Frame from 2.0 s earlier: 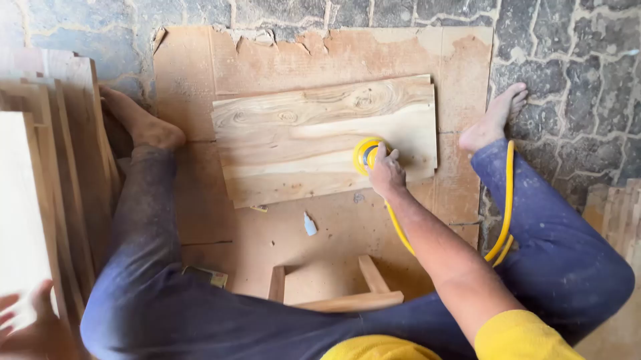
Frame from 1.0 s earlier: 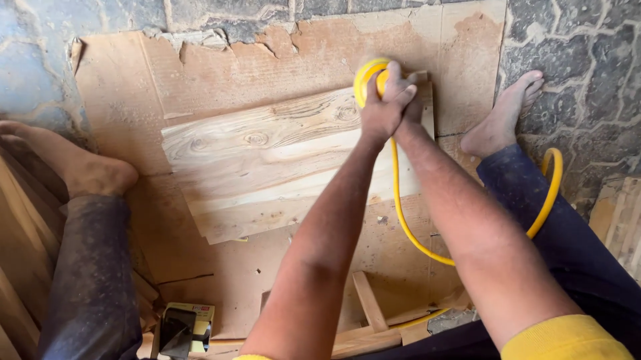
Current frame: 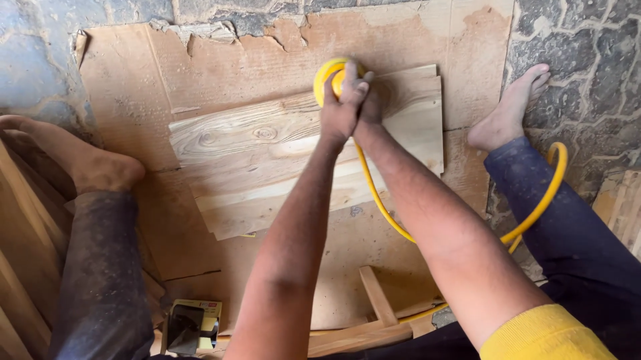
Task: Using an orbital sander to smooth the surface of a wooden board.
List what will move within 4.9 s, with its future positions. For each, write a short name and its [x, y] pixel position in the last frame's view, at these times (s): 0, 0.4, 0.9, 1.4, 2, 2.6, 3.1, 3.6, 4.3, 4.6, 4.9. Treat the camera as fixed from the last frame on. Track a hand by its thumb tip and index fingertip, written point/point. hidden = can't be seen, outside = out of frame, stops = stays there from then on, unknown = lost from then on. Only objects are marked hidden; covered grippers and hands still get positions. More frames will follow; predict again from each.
yellow orbital sander with hose: [338, 83] [264, 97] [182, 122] [156, 163] [207, 203] [198, 153] [270, 140] [370, 122] [438, 120] [402, 119] [360, 130]
left hand: [366, 85]/[334, 73] [280, 100]/[255, 92] [189, 123]/[173, 115] [151, 165]/[146, 157] [201, 205]/[198, 193] [203, 153]/[196, 141] [280, 141]/[266, 128] [398, 129]/[371, 112] [475, 129]/[443, 107] [435, 129]/[405, 109] [386, 139]/[359, 120]
right hand: [347, 77]/[352, 75] [276, 100]/[275, 88] [174, 108]/[200, 115] [139, 164]/[146, 158] [191, 202]/[210, 200] [181, 145]/[214, 154] [266, 130]/[280, 143] [376, 123]/[383, 119] [427, 141]/[423, 119] [412, 114]/[404, 113] [368, 124]/[374, 125]

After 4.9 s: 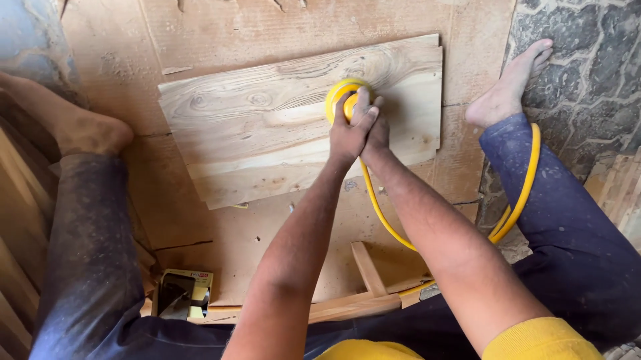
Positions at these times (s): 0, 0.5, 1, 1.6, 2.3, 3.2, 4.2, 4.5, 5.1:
yellow orbital sander with hose: [350, 103] [284, 120] [207, 143] [165, 169] [262, 145] [387, 116] [380, 123] [334, 127] [263, 161]
left hand: [376, 111]/[348, 93] [303, 126]/[278, 112] [216, 149]/[199, 137] [163, 176]/[156, 165] [273, 152]/[252, 139] [419, 128]/[389, 109] [410, 134]/[382, 114] [358, 139]/[331, 119] [279, 171]/[254, 155]
right hand: [357, 97]/[364, 99] [288, 108]/[298, 124] [198, 136]/[225, 142] [162, 185]/[160, 165] [261, 144]/[270, 155] [387, 121]/[379, 117] [403, 142]/[384, 117] [340, 123]/[348, 125] [262, 155]/[276, 167]

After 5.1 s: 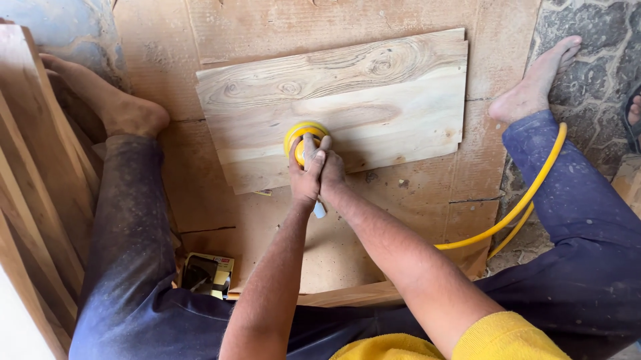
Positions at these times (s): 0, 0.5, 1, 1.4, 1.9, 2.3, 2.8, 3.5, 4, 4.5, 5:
yellow orbital sander with hose: [307, 145] [267, 170] [248, 183] [276, 181] [321, 175] [346, 165] [375, 161] [409, 154] [425, 149] [445, 135] [447, 120]
left hand: [323, 154]/[298, 140] [274, 178]/[257, 164] [246, 189]/[238, 179] [277, 187]/[265, 175] [329, 183]/[310, 170] [361, 173]/[339, 157] [394, 171]/[369, 153] [433, 167]/[409, 146] [451, 162]/[426, 140] [475, 147]/[447, 126] [487, 130]/[456, 109]
right hand: [308, 139]/[317, 152] [260, 169]/[275, 174] [247, 194]/[248, 185] [270, 187]/[285, 182] [326, 181]/[329, 187] [348, 168]/[355, 166] [374, 164]/[380, 160] [415, 153]/[419, 155] [421, 157]/[437, 146] [443, 140]/[451, 135] [441, 139]/[430, 133]

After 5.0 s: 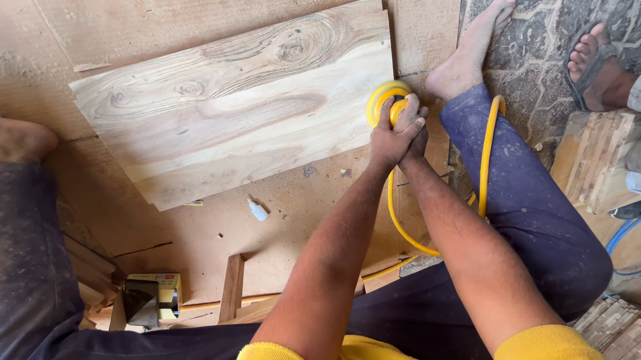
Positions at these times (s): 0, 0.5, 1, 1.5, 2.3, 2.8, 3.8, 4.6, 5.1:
yellow orbital sander with hose: [392, 106] [399, 91] [369, 107] [343, 122] [399, 66] [345, 10] [138, 61] [83, 110] [163, 91]
left hand: [423, 122]/[391, 98] [432, 109]/[393, 86] [399, 124]/[363, 101] [370, 136]/[334, 118] [439, 73]/[396, 53] [381, 9]/outside [124, 60]/[118, 36] [62, 114]/[52, 90] [151, 90]/[151, 73]
right hand: [395, 123]/[384, 117] [392, 121]/[386, 114] [366, 115]/[366, 109] [344, 133]/[353, 111] [395, 75]/[394, 56] [345, 15]/outside [139, 88]/[127, 57] [90, 128]/[75, 107] [159, 115]/[155, 93]

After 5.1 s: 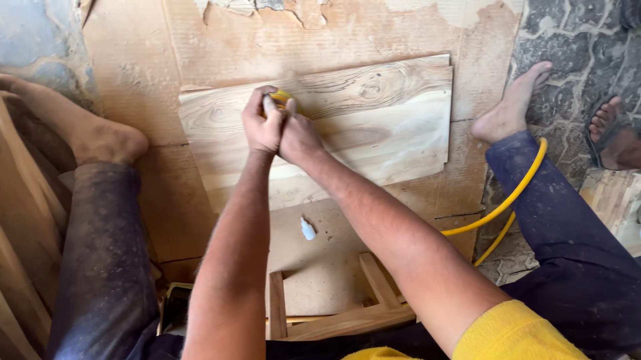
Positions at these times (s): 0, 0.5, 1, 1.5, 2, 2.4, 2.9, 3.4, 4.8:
yellow orbital sander with hose: [279, 105] [375, 100] [437, 107] [412, 115] [341, 128] [280, 138] [215, 145] [209, 170] [347, 185]
left hand: [273, 104]/[275, 90] [391, 102]/[388, 86] [464, 110]/[463, 92] [434, 117]/[436, 102] [351, 131]/[354, 117] [275, 142]/[277, 126] [195, 140]/[201, 129] [186, 168]/[192, 156] [353, 182]/[353, 170]
right hand: [269, 125]/[269, 106] [363, 121]/[376, 92] [426, 123]/[446, 103] [403, 129]/[416, 115] [335, 144]/[341, 125] [272, 156]/[269, 128] [217, 158]/[218, 147] [212, 185]/[213, 176] [346, 198]/[349, 177]

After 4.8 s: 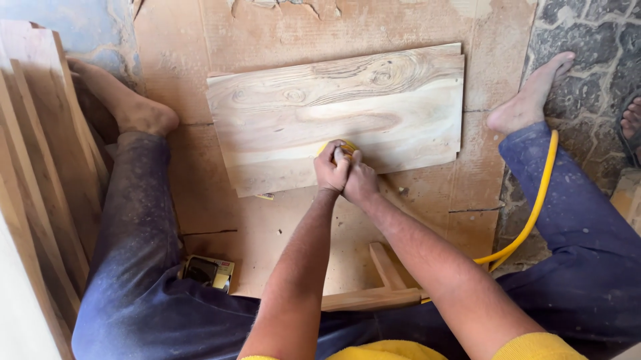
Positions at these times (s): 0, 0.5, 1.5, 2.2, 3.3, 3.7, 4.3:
yellow orbital sander with hose: [339, 158] [415, 137] [297, 105] [210, 99] [314, 73] [350, 78] [383, 77]
left hand: [342, 152]/[342, 142] [443, 134]/[439, 121] [309, 99]/[282, 101] [207, 93]/[199, 95] [319, 66]/[309, 65] [365, 71]/[350, 68] [409, 58]/[383, 65]
right hand: [338, 172]/[342, 153] [412, 151]/[421, 142] [303, 117]/[302, 98] [210, 109]/[202, 84] [320, 79]/[327, 70] [353, 80]/[363, 77] [397, 66]/[390, 79]

